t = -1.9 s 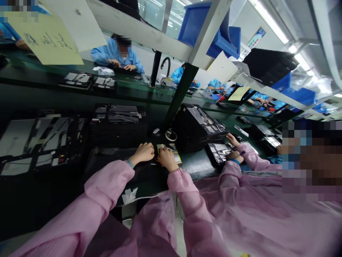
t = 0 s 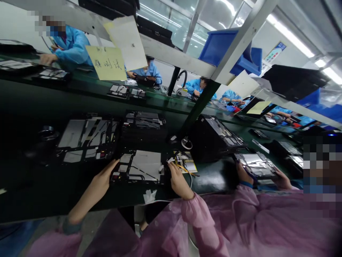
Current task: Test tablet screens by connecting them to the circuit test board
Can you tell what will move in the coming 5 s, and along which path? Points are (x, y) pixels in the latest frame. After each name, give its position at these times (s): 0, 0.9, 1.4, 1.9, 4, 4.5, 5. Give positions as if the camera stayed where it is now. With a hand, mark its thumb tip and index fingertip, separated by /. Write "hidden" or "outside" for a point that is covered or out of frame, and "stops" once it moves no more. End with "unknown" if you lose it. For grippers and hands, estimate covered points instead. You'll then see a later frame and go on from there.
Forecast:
left hand: (109, 176)/(119, 161) (123, 182)/(119, 167) (119, 176)/(112, 167) (117, 182)/(106, 163) unknown
right hand: (174, 177)/(167, 161) (161, 183)/(173, 161) (165, 181)/(171, 167) (156, 172)/(149, 166) unknown

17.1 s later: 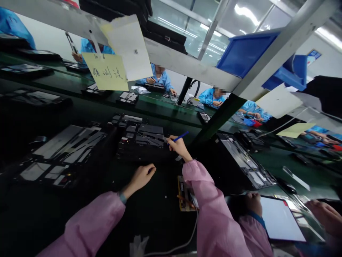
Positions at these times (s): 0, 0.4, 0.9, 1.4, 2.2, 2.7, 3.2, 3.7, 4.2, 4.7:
blue marker pen: (178, 138) (178, 138) (183, 151) (181, 147) (180, 152) (188, 152) (175, 151) (183, 151) (184, 153) (176, 150)
stack of black tablet screens: (143, 141) (143, 141) (143, 139) (141, 135) (143, 137) (143, 137) (144, 133) (143, 135) (143, 138) (142, 134)
left hand: (154, 168)/(156, 171) (153, 168)/(155, 172) (154, 155)/(158, 144) (154, 146)/(155, 136) (159, 151)/(158, 142) (159, 155)/(158, 141) (161, 147)/(155, 133) (160, 151)/(156, 137) (155, 159)/(162, 144) (157, 151)/(159, 134)
right hand: (167, 139)/(169, 144) (167, 138)/(169, 144) (174, 146)/(173, 144) (169, 142)/(169, 146) (172, 146)/(171, 147) (178, 145)/(175, 148) (161, 151)/(164, 156) (171, 146)/(170, 150) (175, 148)/(172, 150) (162, 151)/(164, 152)

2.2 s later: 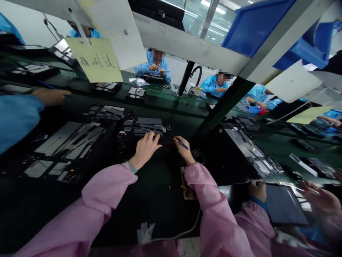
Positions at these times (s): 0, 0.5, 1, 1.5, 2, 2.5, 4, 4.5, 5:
blue marker pen: (182, 144) (190, 144) (177, 144) (185, 144) (187, 145) (178, 142) (200, 148) (177, 142) (176, 142)
left hand: (161, 145)/(159, 135) (161, 148)/(159, 134) (162, 140)/(155, 126) (162, 144)/(157, 130) (157, 152)/(163, 137) (158, 144)/(159, 127) (159, 145)/(160, 129) (157, 142)/(157, 125) (156, 143)/(157, 126)
right hand: (174, 139)/(173, 139) (180, 137)/(176, 141) (162, 144)/(166, 149) (173, 138)/(172, 143) (177, 140)/(174, 142) (164, 145)/(166, 145) (188, 141)/(187, 145) (165, 143)/(166, 146) (164, 142)/(167, 147)

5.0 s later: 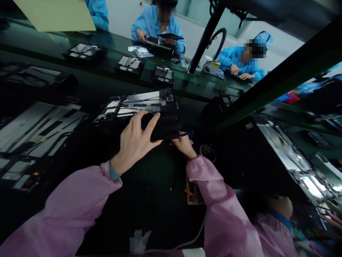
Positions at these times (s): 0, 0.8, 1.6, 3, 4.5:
blue marker pen: (183, 135) (183, 134) (187, 133) (156, 211) outside
stack of black tablet screens: (140, 114) (139, 113) (143, 125) (130, 145) (130, 145)
left hand: (157, 136)/(158, 114) (157, 135)/(157, 113) (161, 146)/(168, 131) (146, 240)/(147, 225) outside
right hand: (167, 134)/(171, 141) (167, 134)/(171, 140) (181, 130)/(178, 128) (152, 203)/(151, 210) outside

